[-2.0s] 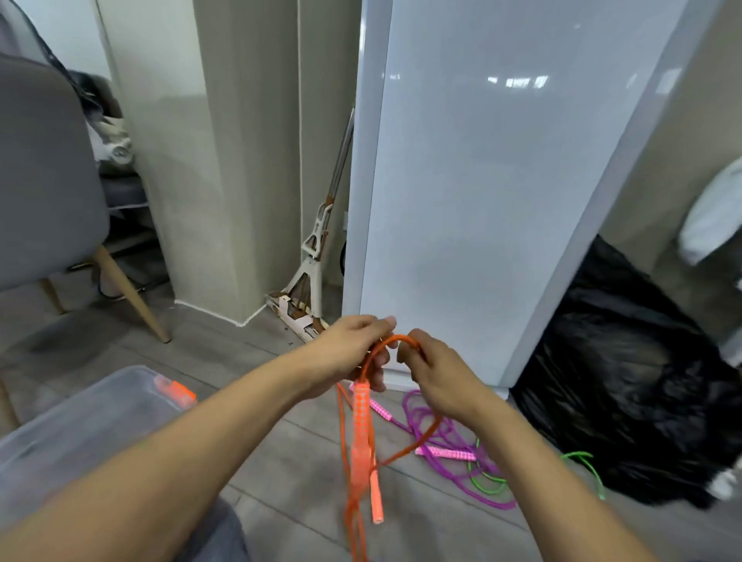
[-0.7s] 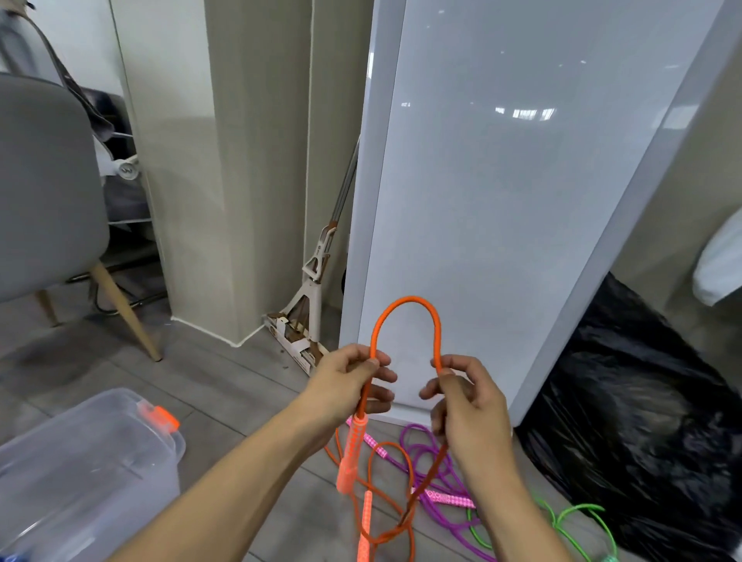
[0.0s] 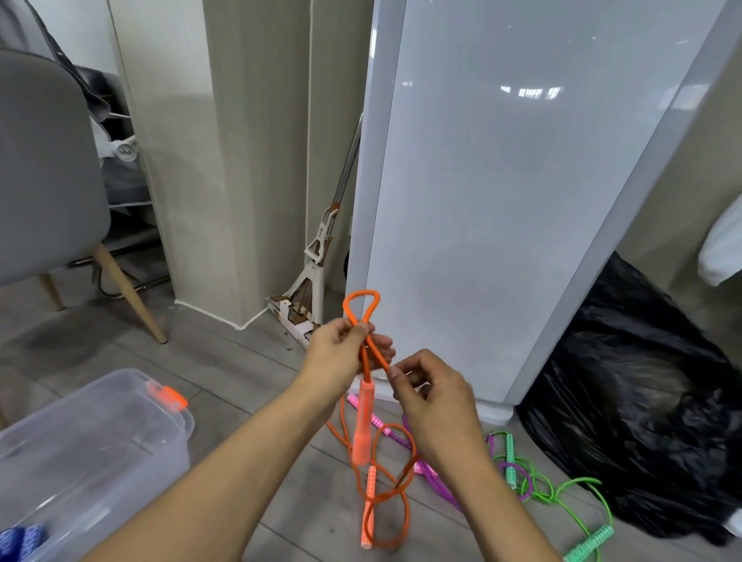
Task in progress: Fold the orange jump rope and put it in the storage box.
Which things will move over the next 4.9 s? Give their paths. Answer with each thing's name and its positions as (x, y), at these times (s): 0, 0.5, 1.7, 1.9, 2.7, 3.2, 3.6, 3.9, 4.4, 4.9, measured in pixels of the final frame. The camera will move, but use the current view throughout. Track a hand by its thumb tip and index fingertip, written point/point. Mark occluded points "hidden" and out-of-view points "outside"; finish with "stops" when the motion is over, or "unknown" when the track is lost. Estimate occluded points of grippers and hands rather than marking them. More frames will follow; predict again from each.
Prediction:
orange jump rope: (369, 423) (353, 426) (381, 473) (380, 434) (379, 418) (379, 418) (356, 408) (339, 384) (392, 419) (377, 428)
left hand: (361, 324)/(372, 332) (292, 314)/(302, 322) (388, 365)/(396, 383) (355, 338)/(366, 355) (380, 350)/(391, 351) (385, 351)/(397, 359) (313, 325)/(317, 322) (316, 319)/(325, 320) (405, 364)/(410, 373) (398, 370)/(399, 381)
right hand: (393, 368)/(393, 377) (427, 426)/(436, 455) (429, 382)/(413, 395) (437, 390)/(434, 420) (411, 376)/(405, 370) (399, 377)/(394, 378) (404, 412)/(401, 441) (437, 391)/(442, 419) (422, 374)/(412, 391) (421, 375)/(420, 398)

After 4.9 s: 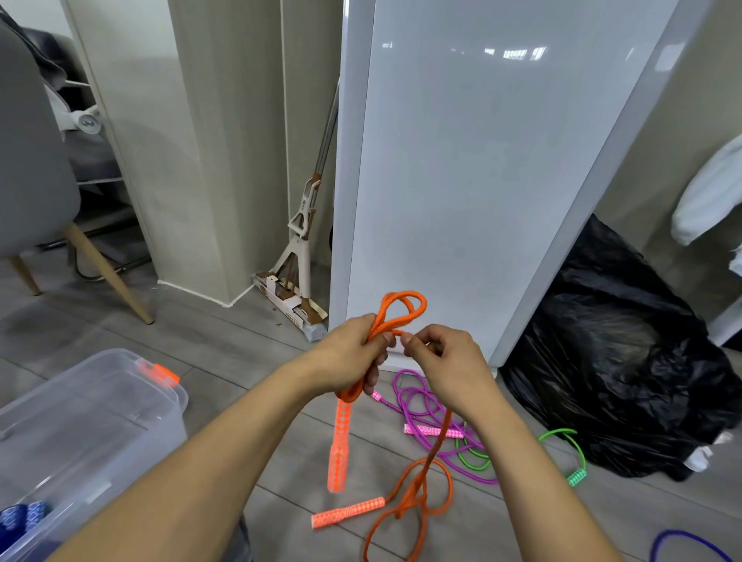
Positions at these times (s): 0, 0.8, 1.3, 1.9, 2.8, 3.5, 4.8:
orange jump rope: (365, 382) (365, 352) (380, 363) (349, 340) (360, 349) (334, 345) (346, 355)
left hand: (383, 328)/(385, 338) (359, 302)/(370, 307) (381, 310)/(391, 319) (331, 287)/(341, 288) (360, 293)/(368, 298) (324, 273)/(328, 285) (343, 298)/(348, 311)
right hand: (405, 331)/(405, 352) (425, 321)/(416, 310) (394, 337)/(395, 342) (450, 332)/(446, 343) (394, 348)/(392, 361) (452, 331)/(444, 354) (427, 355)/(431, 388)

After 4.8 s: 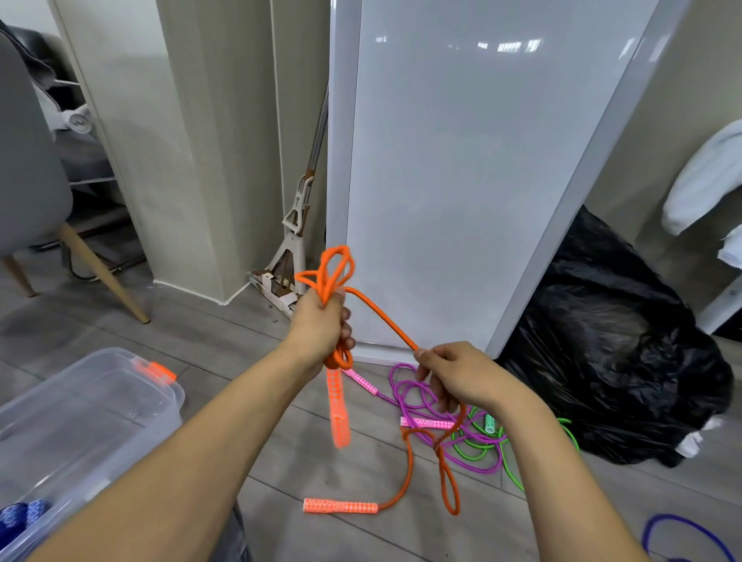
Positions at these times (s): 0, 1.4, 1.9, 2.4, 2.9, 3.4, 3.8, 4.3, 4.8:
orange jump rope: (340, 348) (318, 320) (300, 301) (324, 320) (305, 305) (354, 322) (382, 337) (348, 318) (340, 315)
left hand: (337, 293)/(342, 305) (296, 277)/(303, 277) (279, 270)/(284, 273) (311, 282)/(320, 287) (299, 268)/(304, 279) (369, 294)/(373, 297) (400, 320)/(399, 326) (366, 292)/(362, 293) (362, 292)/(357, 299)
right hand: (420, 347)/(424, 380) (419, 402)/(420, 409) (438, 396)/(456, 419) (428, 373)/(433, 368) (392, 376)/(400, 402) (424, 313)/(406, 325) (415, 312)/(404, 320) (415, 345)/(420, 374) (409, 370)/(422, 335)

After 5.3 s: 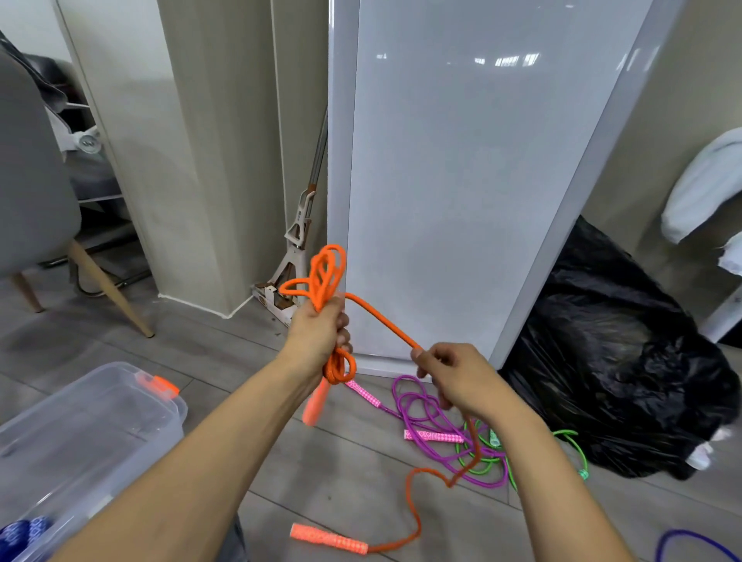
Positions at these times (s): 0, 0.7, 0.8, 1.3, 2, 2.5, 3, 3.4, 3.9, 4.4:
orange jump rope: (332, 330) (363, 342) (366, 344) (324, 326) (360, 342) (375, 354) (311, 324) (326, 332) (349, 343) (332, 342)
left hand: (341, 297)/(335, 312) (373, 317)/(378, 323) (379, 318)/(386, 329) (320, 299)/(325, 304) (376, 319)/(380, 325) (396, 345)/(397, 355) (310, 301)/(321, 313) (327, 309)/(335, 315) (373, 324)/(372, 330) (341, 343)/(344, 352)
right hand: (415, 348)/(421, 378) (390, 332)/(392, 329) (384, 335)/(385, 333) (382, 362)/(388, 391) (406, 341)/(400, 362) (407, 336)/(402, 353) (417, 339)/(420, 370) (432, 334)/(417, 350) (380, 383)/(381, 403) (418, 345)/(421, 359)

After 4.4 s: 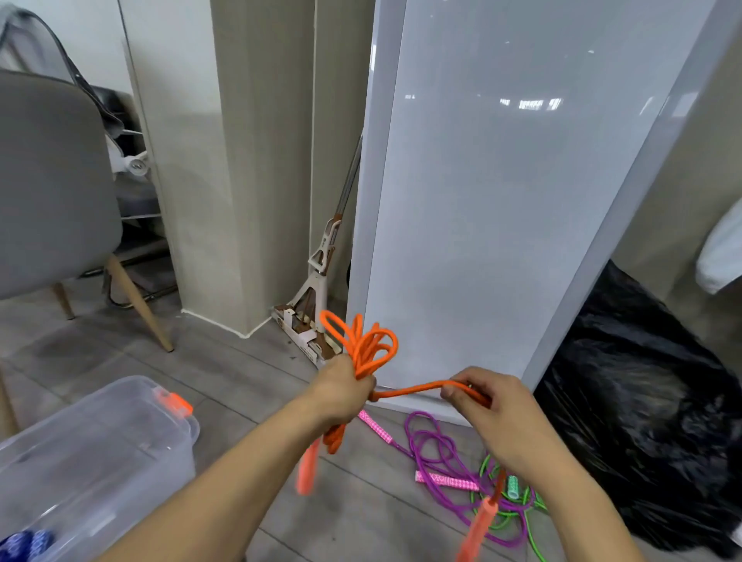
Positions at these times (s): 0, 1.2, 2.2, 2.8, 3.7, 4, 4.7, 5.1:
orange jump rope: (354, 377) (376, 375) (395, 373) (389, 375) (401, 370) (405, 360) (382, 380) (360, 364)
left hand: (362, 378)/(365, 388) (367, 380)/(370, 367) (394, 350)/(400, 357) (393, 356)/(405, 351) (408, 361)/(423, 355) (413, 352)/(429, 353) (390, 358)/(400, 354) (360, 345)/(370, 344)
right hand: (443, 388)/(446, 403) (417, 410)/(416, 418) (441, 386)/(436, 418) (426, 389)/(409, 399) (475, 336)/(470, 348) (489, 334)/(480, 342) (390, 381)/(408, 395) (351, 416)/(367, 407)

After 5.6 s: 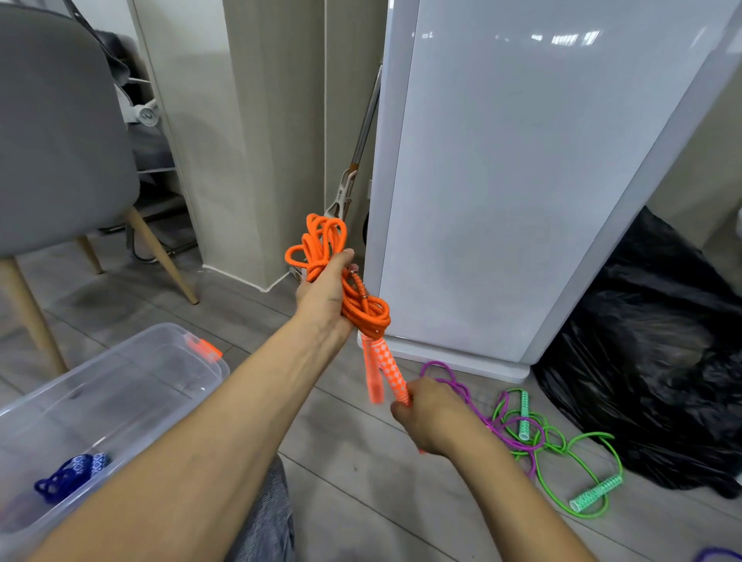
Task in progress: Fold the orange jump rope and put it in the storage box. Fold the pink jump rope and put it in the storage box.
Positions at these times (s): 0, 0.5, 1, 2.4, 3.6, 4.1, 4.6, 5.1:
orange jump rope: (348, 292) (357, 304) (310, 313) (219, 325) (128, 429) (100, 448) (79, 441) (87, 428)
left hand: (360, 248)/(347, 254) (370, 260)/(367, 268) (307, 280)/(302, 290) (260, 352)/(257, 315) (161, 452)/(148, 423) (151, 466)/(133, 455) (147, 422)/(145, 413) (227, 359)/(231, 338)
right hand: (397, 406)/(404, 412) (361, 367)/(367, 359) (382, 393)/(387, 391) (298, 348)/(289, 326) (166, 402)/(172, 393) (172, 400)/(178, 393) (178, 390)/(180, 378) (252, 353)/(253, 331)

